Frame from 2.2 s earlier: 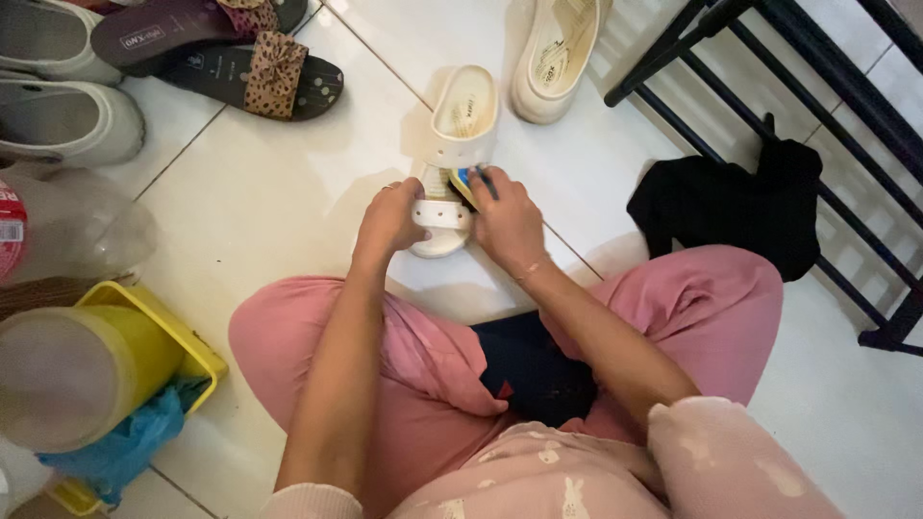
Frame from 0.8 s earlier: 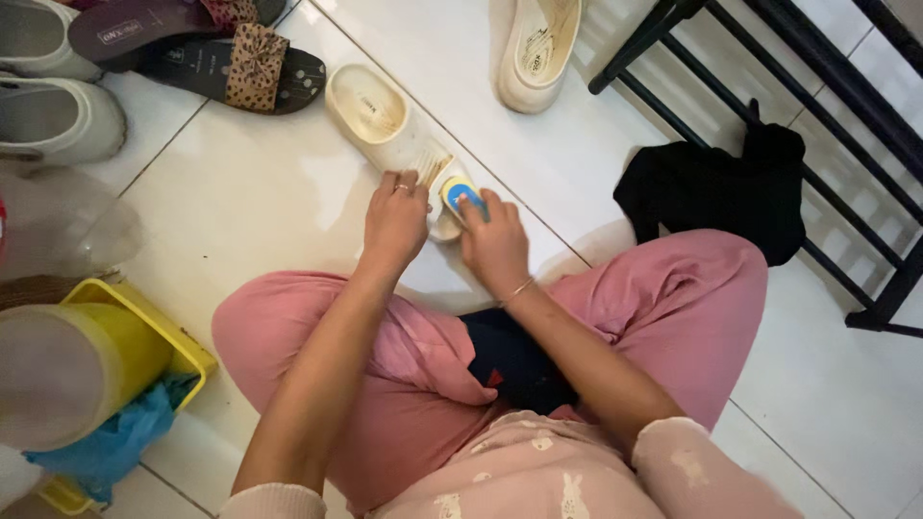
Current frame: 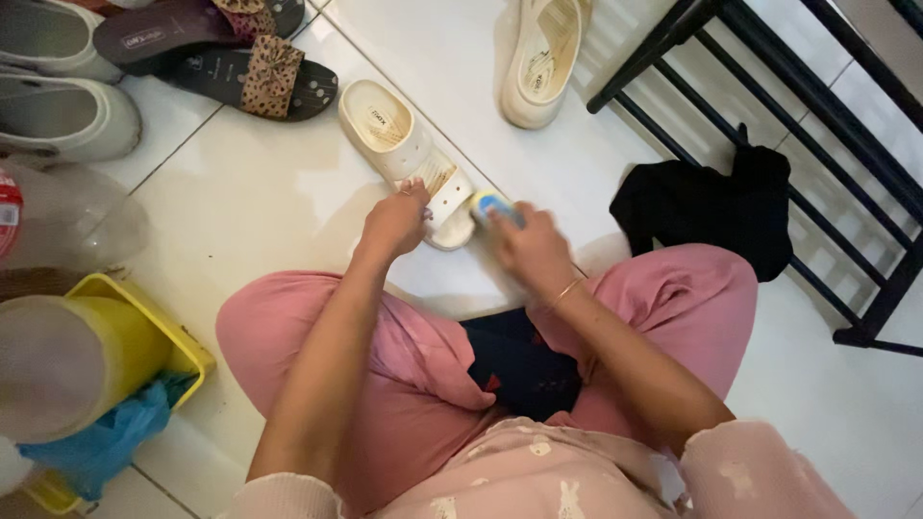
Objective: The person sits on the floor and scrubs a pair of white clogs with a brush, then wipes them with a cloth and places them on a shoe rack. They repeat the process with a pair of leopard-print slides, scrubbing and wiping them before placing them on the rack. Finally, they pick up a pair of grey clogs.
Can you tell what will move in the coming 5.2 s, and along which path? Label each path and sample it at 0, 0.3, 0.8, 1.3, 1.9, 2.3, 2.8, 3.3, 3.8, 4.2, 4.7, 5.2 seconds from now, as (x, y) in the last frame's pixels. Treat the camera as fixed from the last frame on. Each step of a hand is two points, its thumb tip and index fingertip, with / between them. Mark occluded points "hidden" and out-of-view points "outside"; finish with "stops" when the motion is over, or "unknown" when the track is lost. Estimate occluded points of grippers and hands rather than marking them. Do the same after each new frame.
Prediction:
white clog sandal: (408, 159) (408, 160) (408, 158) (417, 170) (441, 193) (402, 186) (418, 195) (420, 197) (403, 182) (392, 162) (401, 156) (407, 157)
white clog sandal: (547, 50) (547, 50) (547, 50) (547, 50) (547, 50) (547, 50) (547, 50) (547, 50) (547, 50) (547, 50) (500, 22) (439, 87)
blue and yellow shoe brush: (496, 212) (470, 174) (474, 160) (503, 245) (499, 81) (512, 130) (556, 165) (535, 164) (537, 189) (524, 208) (539, 226) (539, 226)
left hand: (415, 220)/(417, 183) (420, 215)/(432, 200) (424, 220)/(425, 198) (430, 175)/(394, 123) (431, 184)/(418, 179) (426, 214)/(439, 203) (461, 235)/(457, 238) (463, 247)/(459, 247) (450, 211)/(451, 199) (422, 185)/(404, 148) (412, 185)/(419, 165) (408, 185)/(420, 169)
right hand: (504, 245)/(492, 215) (481, 208)/(458, 177) (480, 177)/(478, 147) (506, 232)/(498, 215) (483, 118)/(499, 66) (516, 153)/(528, 116) (551, 173)/(561, 146) (527, 179)/(529, 151) (534, 204)/(547, 174) (503, 171)/(511, 153) (508, 122)/(507, 103) (521, 155)/(503, 142)

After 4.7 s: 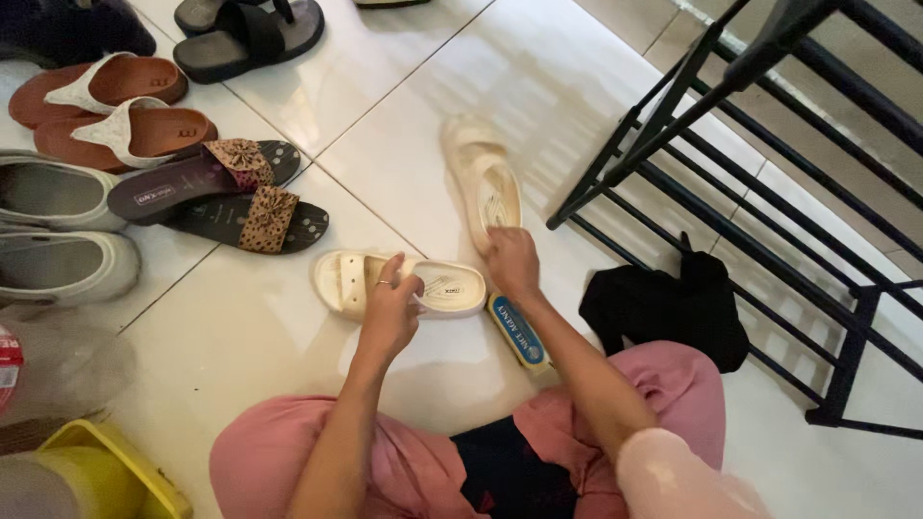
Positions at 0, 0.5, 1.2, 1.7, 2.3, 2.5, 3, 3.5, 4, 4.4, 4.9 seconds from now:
white clog sandal: (399, 284) (405, 285) (407, 296) (509, 306) outside outside outside outside outside outside outside
white clog sandal: (482, 183) (434, 233) (431, 238) (583, 255) outside outside outside outside outside outside outside
left hand: (410, 308)/(416, 291) (406, 308)/(417, 295) (422, 307)/(398, 259) (484, 333)/(454, 280) outside/(854, 477) outside outside outside outside outside outside
right hand: (493, 247)/(491, 231) (506, 275)/(489, 265) (439, 269)/(449, 267) (529, 274)/(553, 281) outside outside outside outside outside outside outside

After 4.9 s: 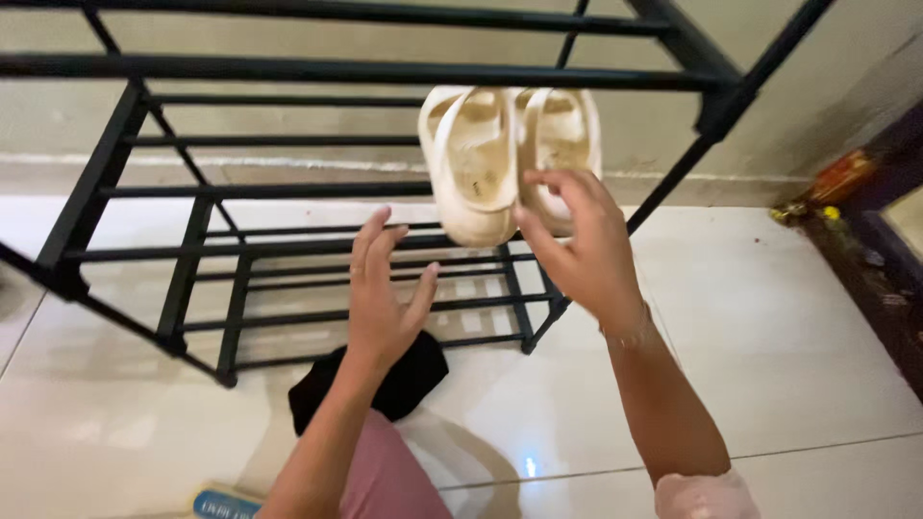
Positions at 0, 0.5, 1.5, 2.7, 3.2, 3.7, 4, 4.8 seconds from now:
blue and yellow shoe brush: (231, 505) (231, 505) (222, 503) (66, 474) stops
black cloth: (397, 375) (381, 337) (263, 396) (254, 402) (263, 401) (276, 400) (257, 405) (180, 498)
black leopard-print slide: outside outside outside outside outside (107, 488) (122, 490) (156, 480)
left hand: (432, 268)/(401, 229) (385, 335)/(372, 325) (266, 509)/(254, 448) (9, 483)/outside outside outside/(60, 502) outside outside
right hand: (521, 213)/(533, 179) (410, 377)/(403, 336) (229, 390)/(227, 386) (222, 494)/(235, 424) (232, 492)/(241, 425) (254, 468)/(236, 432) (252, 413)/(258, 396) outside

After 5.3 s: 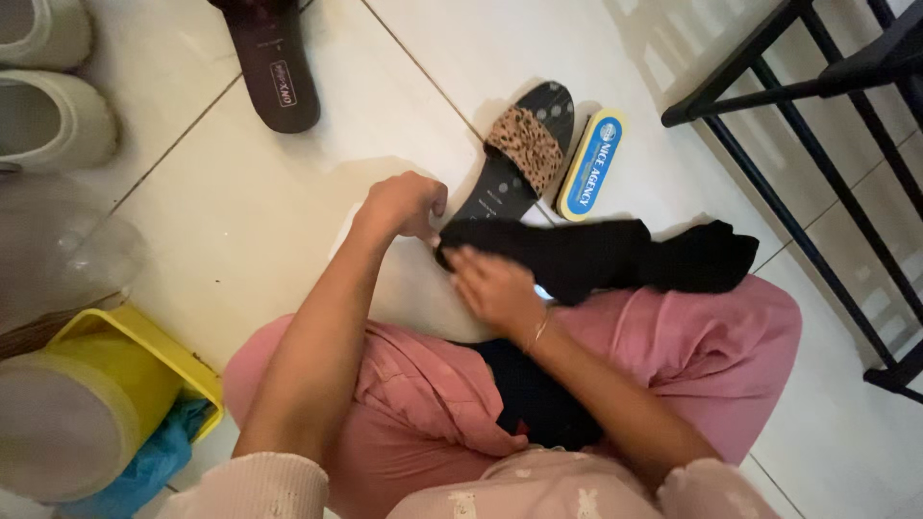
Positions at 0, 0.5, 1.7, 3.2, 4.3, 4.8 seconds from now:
black cloth: (598, 257) (614, 249) (643, 239) (619, 234) (641, 242) (631, 243)
black leopard-print slide: (508, 170) (506, 175) (451, 170) stops
left hand: (431, 247)/(432, 212) (434, 247)/(433, 209) (409, 189)/(431, 142) (415, 177)/(427, 160) (418, 178)/(434, 155) (419, 177)/(431, 152)
right hand: (455, 283)/(452, 251) (473, 242)/(486, 201) (559, 176)/(557, 145) (483, 252)/(474, 235) (499, 189)/(503, 189) (487, 236)/(484, 217)

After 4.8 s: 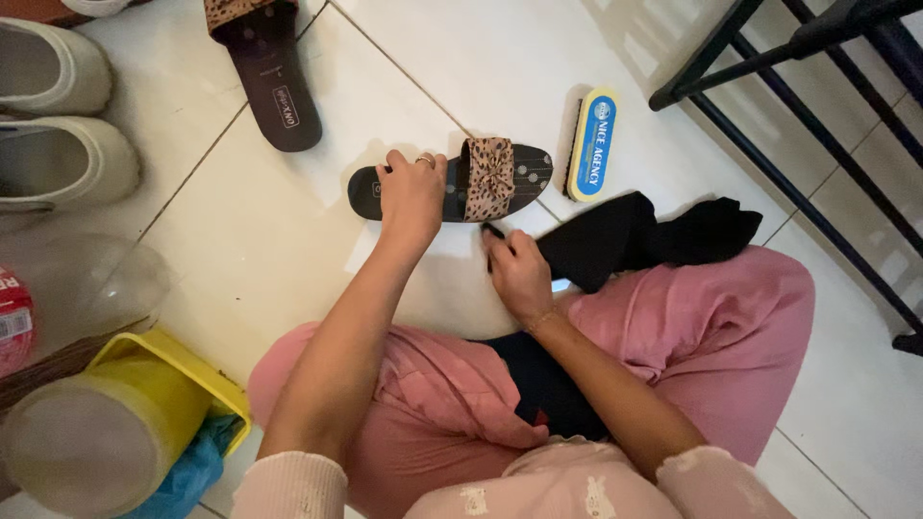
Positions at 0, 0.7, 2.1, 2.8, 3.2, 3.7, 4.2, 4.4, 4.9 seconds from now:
black cloth: (632, 238) (625, 237) (651, 220) (645, 223) (658, 221) (636, 221) (636, 221) (633, 227) (653, 224)
black leopard-print slide: (451, 183) (465, 177) (511, 164) (498, 174) (506, 167) (508, 186) (513, 192) (507, 200) (496, 206)
left hand: (422, 191)/(432, 166) (482, 248)/(452, 200) (462, 168)/(448, 145) (459, 180)/(444, 147) (467, 177)/(444, 173) (474, 158)/(467, 162) (479, 161)/(471, 166) (475, 163)/(469, 167) (469, 215)/(442, 187)
right hand: (490, 242)/(485, 224) (484, 185)/(490, 179) (455, 202)/(466, 149) (471, 225)/(490, 179) (538, 214)/(528, 194) (470, 211)/(472, 197) (475, 220)/(474, 204) (467, 244)/(462, 216) (514, 148)/(506, 127)

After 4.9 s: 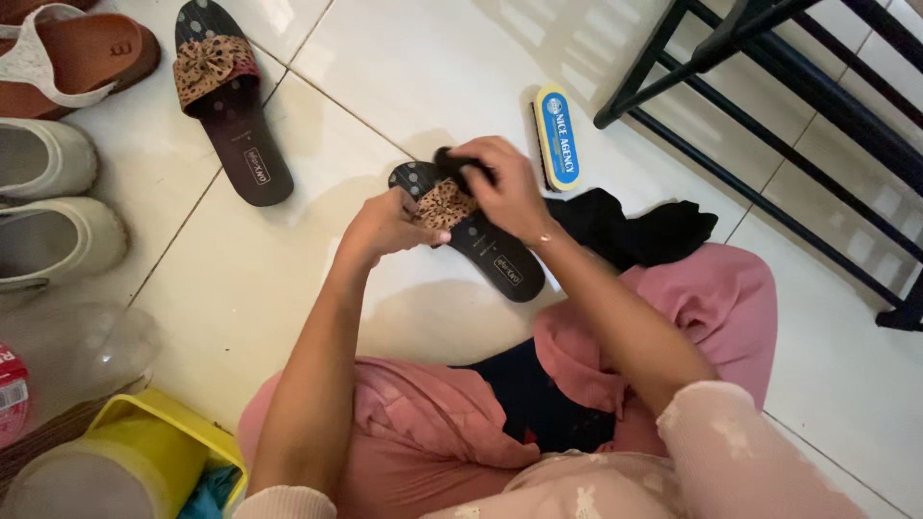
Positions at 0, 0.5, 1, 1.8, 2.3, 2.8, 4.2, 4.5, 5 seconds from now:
black leopard-print slide: (466, 229) (485, 245) (479, 239) (474, 229) (481, 228) (458, 218) (466, 183) (481, 179) (483, 176)
left hand: (440, 241)/(413, 218) (438, 217)/(425, 182) (434, 252)/(426, 206) (433, 252)/(433, 212) (432, 249)/(428, 214) (412, 245)/(407, 179) (433, 199)/(431, 187) (450, 205)/(438, 186) (458, 200)/(444, 183)
right hand: (471, 174)/(460, 156) (463, 236)/(447, 211) (455, 234)/(473, 206) (474, 217)/(458, 197) (485, 256)/(479, 240) (520, 275)/(509, 250) (538, 170)/(531, 154) (531, 156)/(531, 143) (504, 197)/(488, 179)

